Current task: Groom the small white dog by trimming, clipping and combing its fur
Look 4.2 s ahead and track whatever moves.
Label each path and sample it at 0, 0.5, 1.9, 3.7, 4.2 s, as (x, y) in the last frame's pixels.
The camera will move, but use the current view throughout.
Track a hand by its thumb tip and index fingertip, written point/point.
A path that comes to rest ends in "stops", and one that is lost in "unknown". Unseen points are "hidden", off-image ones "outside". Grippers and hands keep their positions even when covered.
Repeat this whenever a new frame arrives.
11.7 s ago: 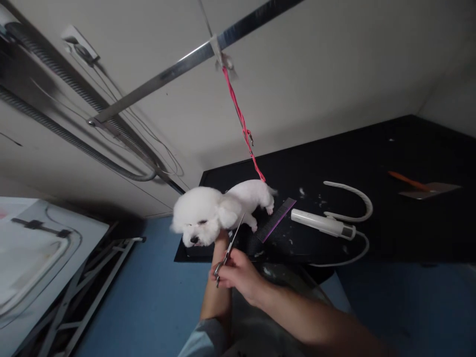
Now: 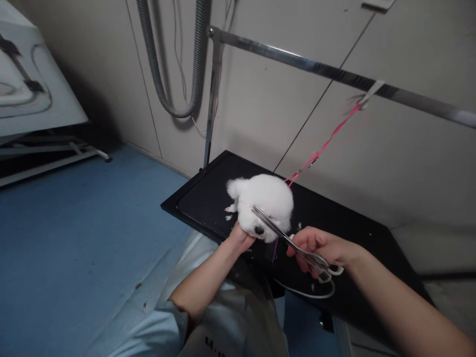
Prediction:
purple metal comb: (275, 248) (275, 248) (275, 248) (267, 275) (260, 281)
steel grooming scissors: (295, 246) (290, 245) (255, 309) outside outside
left hand: (253, 209)/(261, 206) (259, 213)/(263, 208) (260, 215)/(265, 210) (265, 217)/(266, 213) (265, 217)/(265, 217)
right hand: (310, 264)/(288, 256) (302, 265)/(283, 256) (284, 339)/(273, 329) (256, 322)/(248, 299) (252, 326)/(244, 310)

